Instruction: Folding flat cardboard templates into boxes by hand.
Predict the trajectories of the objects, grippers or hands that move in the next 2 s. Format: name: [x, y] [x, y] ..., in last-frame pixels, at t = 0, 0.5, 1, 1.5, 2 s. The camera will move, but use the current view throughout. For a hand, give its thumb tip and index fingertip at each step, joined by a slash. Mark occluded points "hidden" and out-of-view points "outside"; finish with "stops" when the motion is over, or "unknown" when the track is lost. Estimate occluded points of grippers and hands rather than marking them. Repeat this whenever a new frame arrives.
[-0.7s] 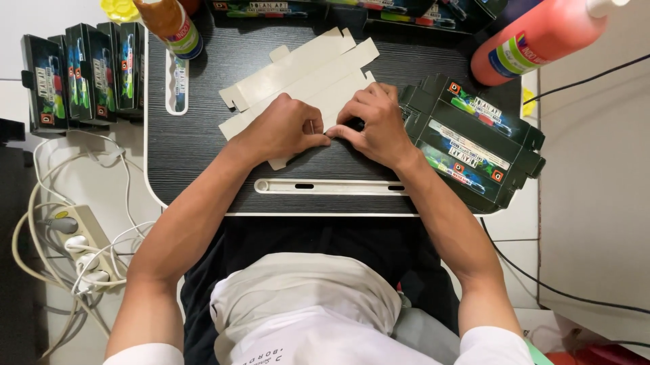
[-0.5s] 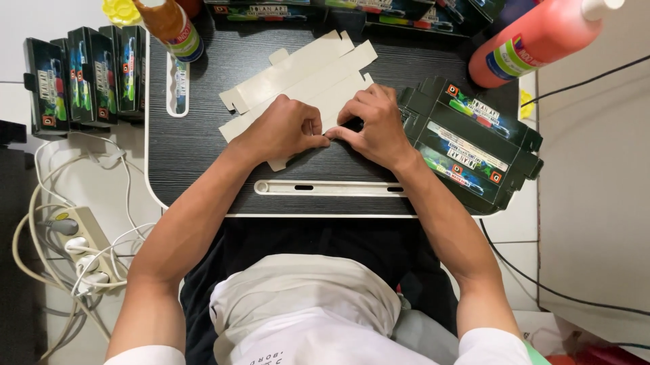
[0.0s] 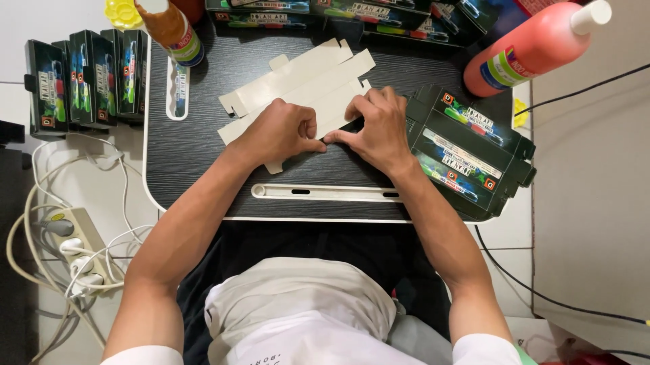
flat cardboard box template, white side up: [299, 99] [298, 101] [299, 98] [301, 111] [300, 133]
left hand: [324, 150]/[309, 140] [322, 150]/[308, 138] [324, 149]/[308, 136] [323, 162]/[310, 146] [323, 180]/[309, 168]
right hand: [325, 138]/[351, 120] [329, 139]/[356, 116] [337, 135]/[360, 110] [337, 148]/[359, 127] [338, 165]/[358, 148]

